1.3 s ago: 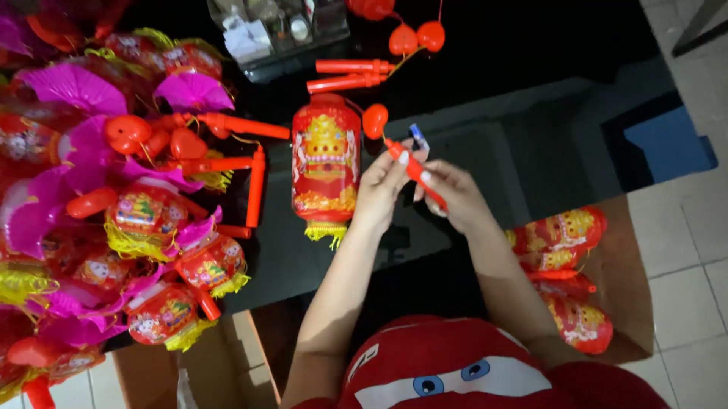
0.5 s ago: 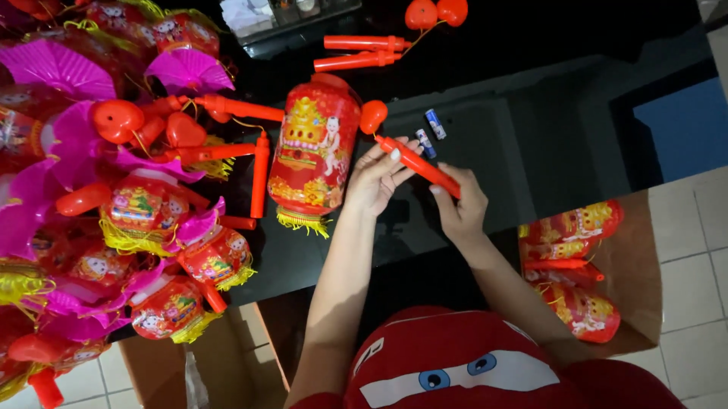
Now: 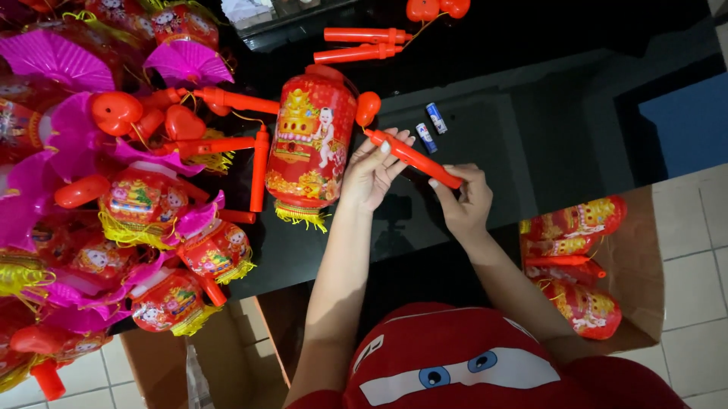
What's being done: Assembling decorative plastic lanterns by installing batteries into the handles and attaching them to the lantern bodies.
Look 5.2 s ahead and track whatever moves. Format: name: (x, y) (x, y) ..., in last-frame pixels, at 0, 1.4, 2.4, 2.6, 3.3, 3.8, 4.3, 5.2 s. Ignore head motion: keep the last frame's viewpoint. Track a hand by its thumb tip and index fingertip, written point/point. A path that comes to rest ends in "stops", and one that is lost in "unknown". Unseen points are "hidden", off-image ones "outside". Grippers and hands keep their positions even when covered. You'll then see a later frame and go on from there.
red plastic handle tube: (423, 162) (402, 152) (405, 146) (405, 147) (424, 147) (418, 160) (411, 159) (412, 158)
blue and white AA battery: (437, 118) (437, 118) (431, 111) (438, 127) (431, 132) (407, 136) hidden hidden
left hand: (391, 144)/(395, 128) (414, 156)/(388, 159) (416, 155)/(390, 157) (416, 155)/(390, 159) (418, 164)/(404, 156) (379, 131)/(388, 118) (388, 133)/(387, 130) (391, 137)/(388, 124)
right hand: (432, 180)/(446, 171) (442, 148)/(444, 131) (433, 119)/(428, 97) (442, 127)/(452, 103) (418, 156)/(416, 138) (419, 149)/(405, 133) (399, 164)/(402, 140) (404, 161)/(413, 142)

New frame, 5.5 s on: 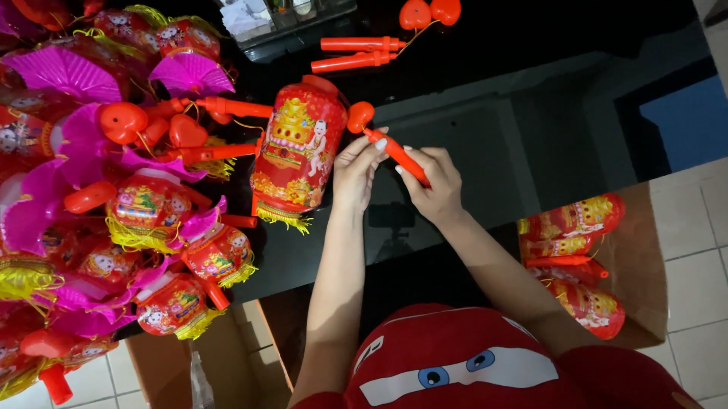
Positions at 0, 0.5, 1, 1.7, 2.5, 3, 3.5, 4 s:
red cylindrical lantern with yellow tassel: (298, 148) (298, 148) (298, 148) (298, 148) (298, 148) (298, 148) (298, 148) (329, 130)
red plastic handle tube: (403, 160) (400, 159) (399, 157) (403, 158) (406, 159) (401, 158) (413, 155) (435, 137)
left hand: (385, 142)/(383, 131) (388, 146)/(388, 135) (391, 146)/(388, 133) (389, 146)/(384, 132) (392, 147)/(389, 134) (395, 151)/(389, 138) (374, 177)/(357, 148) (342, 177)/(286, 131)
right hand: (401, 165)/(406, 150) (401, 167)/(401, 149) (405, 166)/(401, 151) (401, 167)/(401, 149) (400, 168)/(405, 152) (402, 171)/(401, 154) (412, 184)/(417, 151) (439, 129)/(426, 115)

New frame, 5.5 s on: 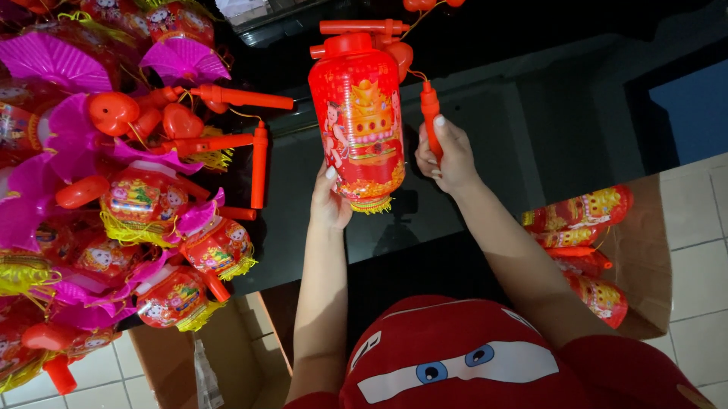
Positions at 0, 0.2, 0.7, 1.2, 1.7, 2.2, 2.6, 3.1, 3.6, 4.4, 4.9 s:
red cylindrical lantern with yellow tassel: (358, 123) (358, 122) (357, 122) (357, 122) (358, 123) (357, 122) (357, 122) (357, 122) (357, 123) (427, 125) (402, 153)
red plastic handle tube: (432, 123) (433, 123) (432, 123) (429, 126) (428, 123) (427, 124) (427, 126) (429, 123) (426, 127) (442, 160) (455, 185)
left hand: (336, 166)/(345, 141) (334, 167)/(345, 142) (334, 166)/(343, 142) (335, 164)/(344, 140) (335, 166)/(344, 142) (334, 165)/(343, 142) (335, 164)/(344, 140) (336, 166)/(344, 142) (336, 167)/(343, 138) (409, 229)/(409, 222) (422, 247)/(363, 144)
right hand: (440, 115)/(424, 146) (440, 116)/(424, 148) (438, 117)/(422, 147) (434, 120)/(416, 140) (438, 121)/(422, 154) (437, 124)/(421, 148) (434, 123)/(415, 142) (438, 123)/(420, 149) (432, 125)/(413, 140) (449, 178)/(445, 116) (421, 221)/(435, 133)

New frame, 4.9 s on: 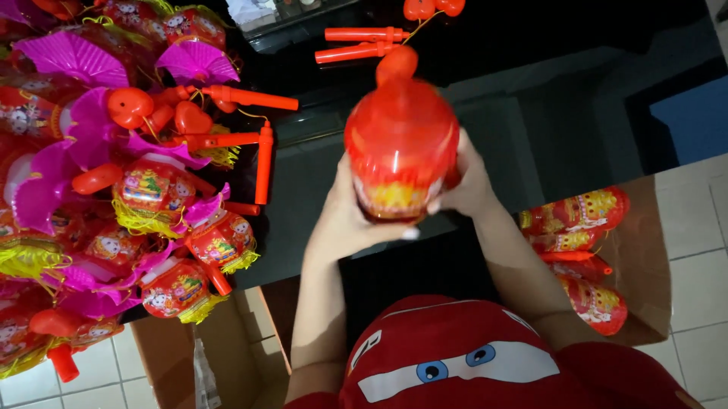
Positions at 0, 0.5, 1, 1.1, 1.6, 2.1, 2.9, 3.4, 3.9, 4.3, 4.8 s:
red cylindrical lantern with yellow tassel: (402, 148) (388, 186) (379, 198) (377, 198) (343, 164) (371, 153) (365, 152) (368, 146) (375, 192) (383, 214) (364, 174)
red plastic handle tube: (452, 177) (455, 190) (445, 186) (445, 186) (454, 171) (448, 164) (472, 169) (457, 165) (447, 185) (463, 224) (427, 169)
left hand: (420, 235)/(364, 135) (383, 201)/(367, 173) (362, 207)/(348, 168) (358, 206)/(347, 166) (336, 195)/(350, 162) (329, 184)/(365, 166) (335, 176)/(362, 161) (334, 168)/(368, 160) (371, 195)/(359, 158) (375, 226)/(378, 225) (370, 184)/(357, 179)
right hand: (419, 211)/(433, 127) (437, 190)/(439, 168) (437, 208)/(439, 198) (436, 209)/(438, 197) (469, 141)/(437, 155) (465, 133)/(432, 142) (493, 137)/(460, 138) (474, 130)/(435, 122) (461, 220)/(449, 205) (469, 238)/(458, 228) (430, 145)/(410, 141)

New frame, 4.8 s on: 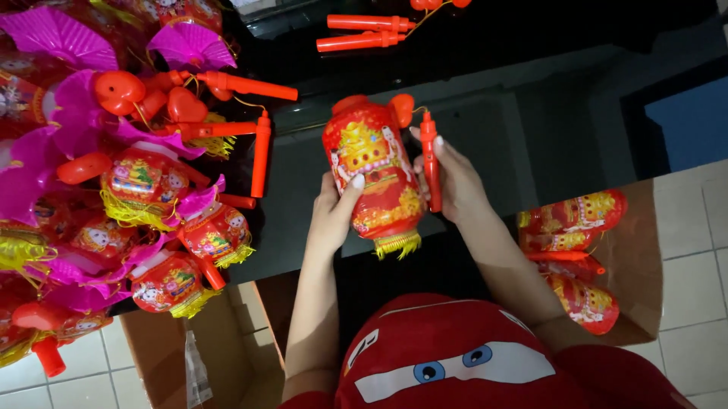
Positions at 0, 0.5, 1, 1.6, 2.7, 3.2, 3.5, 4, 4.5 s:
red cylindrical lantern with yellow tassel: (373, 170) (298, 159) stops
red plastic handle tube: (431, 165) (444, 144) (451, 177) (450, 173) (444, 168) (441, 166) (437, 151) (439, 151) (443, 155)
left hand: (374, 179)/(359, 173) (439, 201)/(406, 149) (429, 149)/(431, 129) (414, 153)/(421, 141) (401, 150)/(410, 136) (395, 144)/(403, 128) (401, 131)/(407, 112) (391, 127)/(402, 110) (393, 129)/(404, 112)
right hand: (436, 141)/(414, 135) (453, 145)/(441, 122) (463, 180)/(451, 172) (462, 188)/(462, 175) (465, 186)/(471, 170) (454, 180)/(461, 168) (468, 165)/(463, 168) (460, 168)/(455, 162) (463, 168)/(461, 156)

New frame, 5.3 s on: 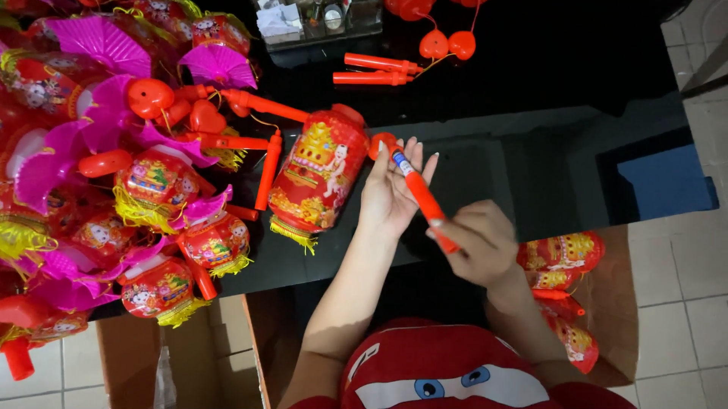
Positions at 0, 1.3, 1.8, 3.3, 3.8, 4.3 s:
red plastic handle tube: (429, 208) (420, 187) (441, 153) (422, 189) stops
blue and white AA battery: (402, 162) (405, 179) (432, 148) (435, 141) stops
left hand: (385, 147)/(403, 143) (392, 157)/(408, 152) (375, 155)/(384, 149) (385, 161)/(391, 148) stops
right hand: (435, 225)/(433, 222) (397, 190)/(410, 168) (428, 155)/(439, 143) (435, 207)/(437, 201) (433, 210)/(442, 189) (441, 208)/(443, 190)

